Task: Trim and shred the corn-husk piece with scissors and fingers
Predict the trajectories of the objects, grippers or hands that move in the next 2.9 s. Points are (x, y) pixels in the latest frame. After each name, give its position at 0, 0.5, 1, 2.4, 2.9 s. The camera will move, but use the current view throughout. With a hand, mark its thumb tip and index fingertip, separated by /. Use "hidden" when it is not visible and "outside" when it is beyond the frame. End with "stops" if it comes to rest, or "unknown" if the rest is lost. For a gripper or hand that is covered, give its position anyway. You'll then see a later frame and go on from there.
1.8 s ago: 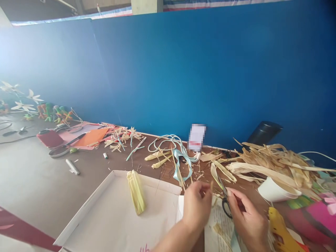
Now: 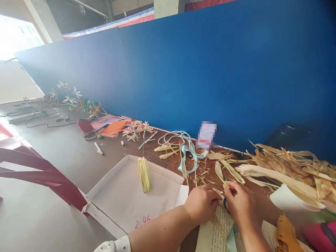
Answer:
pale green corn-husk piece: (219, 172) (223, 173) (219, 175) (222, 199) (221, 191)
thin husk-tipped stem: (220, 198) (213, 184) (210, 182) hidden hidden
left hand: (217, 202)/(223, 201) (211, 185)/(215, 183) (205, 180)/(210, 181) (225, 197)/(217, 195) (221, 192)/(217, 192)
right hand: (226, 186)/(226, 183) (228, 184)/(232, 177) (229, 184)/(228, 183) (221, 194)/(216, 183) (221, 195)/(221, 192)

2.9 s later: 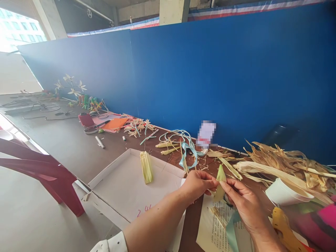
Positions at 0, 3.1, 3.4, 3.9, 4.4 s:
pale green corn-husk piece: (220, 182) (213, 171) (216, 175) (221, 183) (222, 184)
left hand: (220, 182)/(216, 184) (217, 178)/(212, 175) (220, 183)/(215, 180) (225, 190)/(220, 188) (222, 193)/(218, 187)
right hand: (220, 185)/(220, 184) (229, 170)/(229, 167) (217, 174)/(216, 174) (222, 176)/(221, 175) (223, 175)/(225, 178)

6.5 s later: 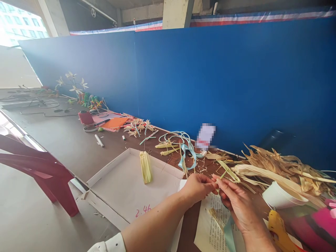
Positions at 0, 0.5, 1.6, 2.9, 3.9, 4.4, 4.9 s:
pale green corn-husk piece: (218, 181) (220, 184) (221, 184) (223, 183) (213, 170) stops
left hand: (219, 183)/(217, 188) (223, 188)/(220, 193) (215, 188)/(216, 191) (218, 190)/(218, 191) (213, 176)/(211, 179) stops
right hand: (217, 180)/(215, 177) (221, 179)/(219, 177) (231, 175)/(229, 171) (226, 175)/(223, 170) (226, 177)/(226, 175) (218, 179)/(216, 180) (249, 180)/(255, 174)

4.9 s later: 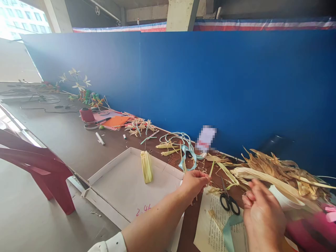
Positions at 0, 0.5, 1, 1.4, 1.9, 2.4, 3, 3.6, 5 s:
pale green corn-husk piece: (212, 171) (212, 171) (214, 172) (214, 172) (215, 174) (219, 180) (218, 182) (219, 180) (214, 178)
left hand: (212, 177)/(210, 181) (212, 179)/(210, 182) (214, 179)/(212, 182) (214, 179)/(212, 182) (214, 181)/(212, 183) (215, 188)/(214, 188) (216, 189)/(215, 190) (216, 186)/(215, 187) (211, 179)/(212, 179)
right hand: (249, 183)/(254, 177) (237, 180)/(237, 176) (238, 177)/(233, 181) (230, 179)/(231, 174) (220, 180)/(222, 173) (217, 181)/(216, 180) (218, 181)/(218, 182) (226, 178)/(222, 178) (217, 183)/(215, 180)

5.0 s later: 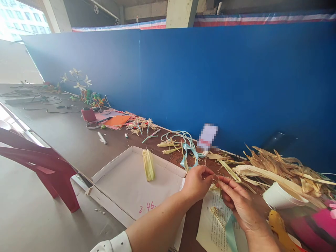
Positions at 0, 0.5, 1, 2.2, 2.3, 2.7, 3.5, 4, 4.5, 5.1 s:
pale green corn-husk piece: (215, 176) (214, 169) (220, 181) (221, 183) (222, 183) (222, 183) (223, 184) (220, 181) (219, 173) (217, 167)
left hand: (213, 176)/(214, 176) (209, 172)/(208, 175) (216, 181)/(213, 184) (217, 184)/(215, 185) (218, 185)/(215, 186) (219, 185)/(217, 187) (222, 189)/(221, 191) (222, 187)/(217, 186) (215, 175)/(218, 179) (214, 170)/(213, 170)
right hand: (219, 180)/(217, 177) (226, 176)/(224, 168) (224, 177)/(221, 172) (225, 177)/(223, 175) (227, 176)/(225, 176) (224, 178)/(228, 182) (225, 176)/(233, 187) (221, 176)/(227, 183) (221, 164)/(227, 171) (219, 158)/(223, 166)

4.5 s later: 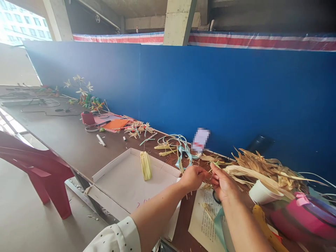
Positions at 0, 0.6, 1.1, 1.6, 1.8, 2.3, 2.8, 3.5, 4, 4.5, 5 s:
pale green corn-husk piece: (209, 172) (208, 167) (206, 168) (207, 167) (206, 168) (205, 167) (205, 166) (206, 166) (204, 169) (208, 170) (209, 169)
left hand: (206, 174)/(209, 178) (206, 170)/(205, 170) (206, 173)/(202, 171) (208, 172)/(205, 172) (205, 172)/(204, 172) (205, 165)/(204, 166) (207, 163)/(207, 166) (208, 166)/(208, 167) (202, 169)/(200, 170) (205, 170)/(205, 171) (206, 171)/(207, 171)
right hand: (211, 163)/(216, 170) (210, 159)/(214, 166) (206, 160)/(208, 164) (207, 162)/(209, 166) (205, 162)/(209, 167) (202, 168)/(206, 173) unknown

